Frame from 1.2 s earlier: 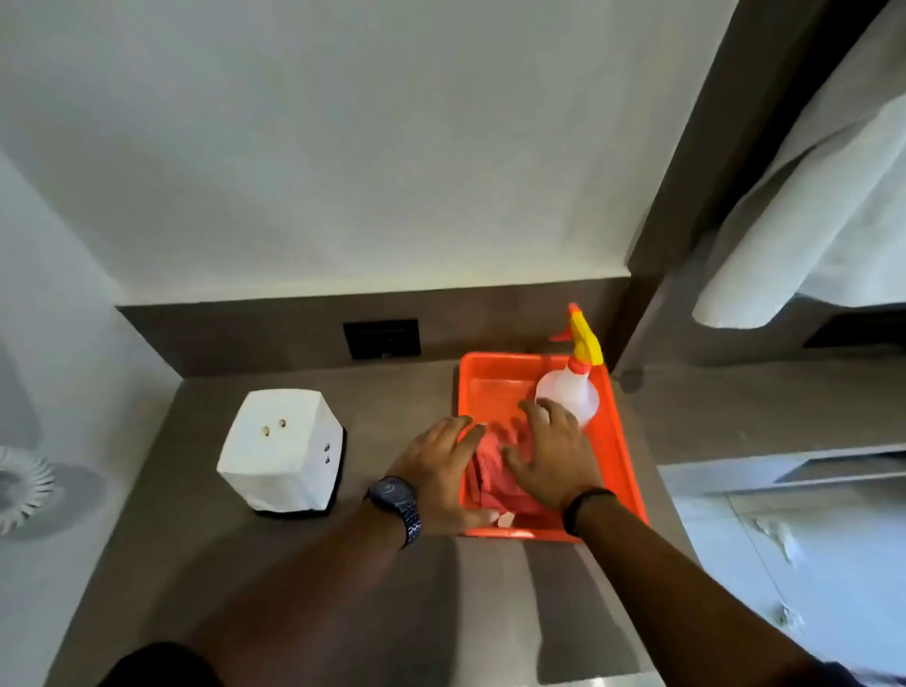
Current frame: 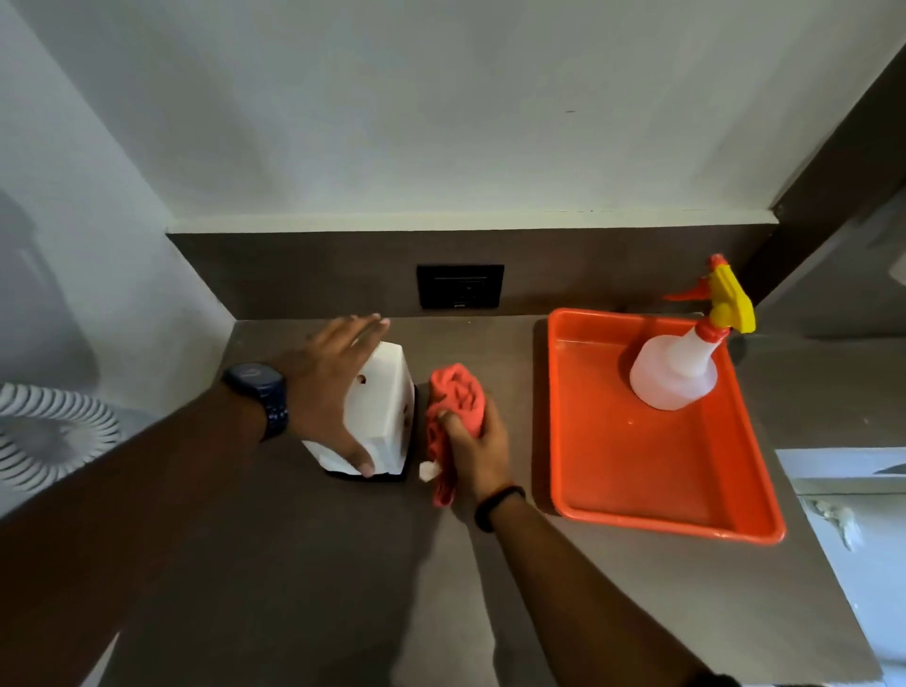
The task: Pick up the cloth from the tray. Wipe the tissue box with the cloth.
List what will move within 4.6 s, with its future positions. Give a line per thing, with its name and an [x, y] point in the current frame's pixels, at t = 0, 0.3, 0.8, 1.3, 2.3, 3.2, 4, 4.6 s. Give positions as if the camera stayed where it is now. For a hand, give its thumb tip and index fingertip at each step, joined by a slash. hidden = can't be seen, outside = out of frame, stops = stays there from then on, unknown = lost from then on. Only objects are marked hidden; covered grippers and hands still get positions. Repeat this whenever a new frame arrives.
red cloth: [453, 414] [403, 397] [404, 402] [405, 409] [403, 387] [321, 360] [336, 363] [342, 373]
white tissue box: [365, 414] [355, 412] [355, 413] [354, 413] [354, 411] [333, 417] [330, 421] [345, 415]
left hand: [377, 465]/[384, 319] [368, 457]/[373, 333] [374, 457]/[373, 335] [372, 456]/[373, 336] [375, 453]/[371, 332] [346, 452]/[303, 314] [357, 445]/[302, 308] [369, 439]/[336, 338]
right hand: [434, 417]/[444, 387] [396, 387]/[413, 365] [405, 393]/[412, 374] [408, 396]/[410, 376] [406, 376]/[408, 361] [336, 336]/[338, 325] [327, 381]/[337, 353] [349, 378]/[348, 352]

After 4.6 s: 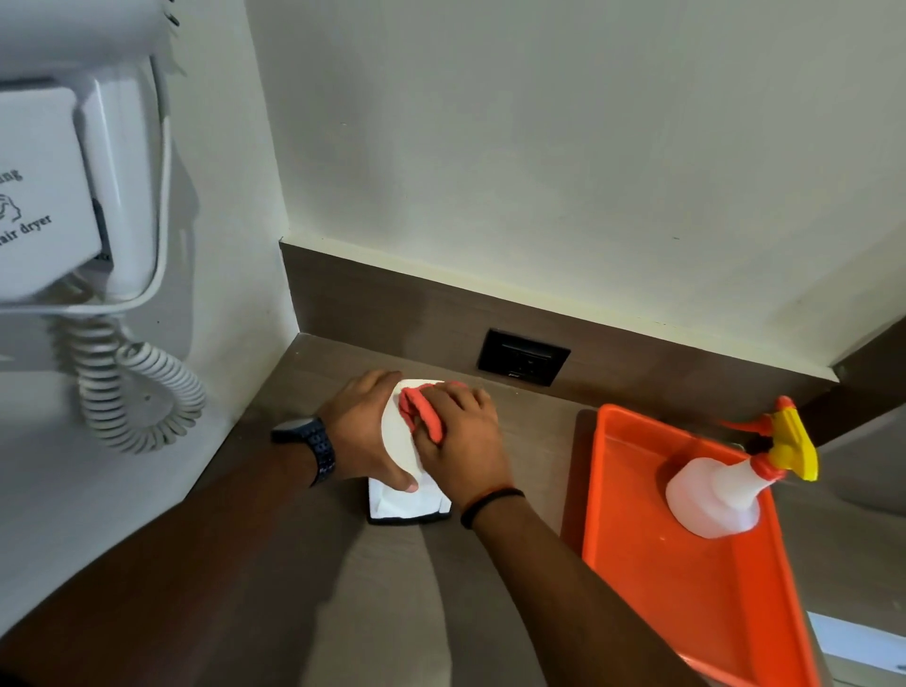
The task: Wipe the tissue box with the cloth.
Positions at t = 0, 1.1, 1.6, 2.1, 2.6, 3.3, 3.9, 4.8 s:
red cloth: [423, 412] [512, 484] [445, 486] [451, 464] [460, 450] [452, 459] [456, 433] [457, 448]
left hand: [420, 483]/[408, 376] [416, 517]/[450, 383] [415, 506]/[448, 388] [418, 506]/[448, 385] [416, 506]/[448, 385] [419, 504]/[446, 389] stops
right hand: [417, 417]/[418, 392] [517, 458]/[533, 441] [443, 469]/[457, 454] [455, 447]/[463, 431] [462, 435]/[460, 420] [460, 439]/[458, 426] [471, 413]/[465, 401] [469, 429]/[469, 420]

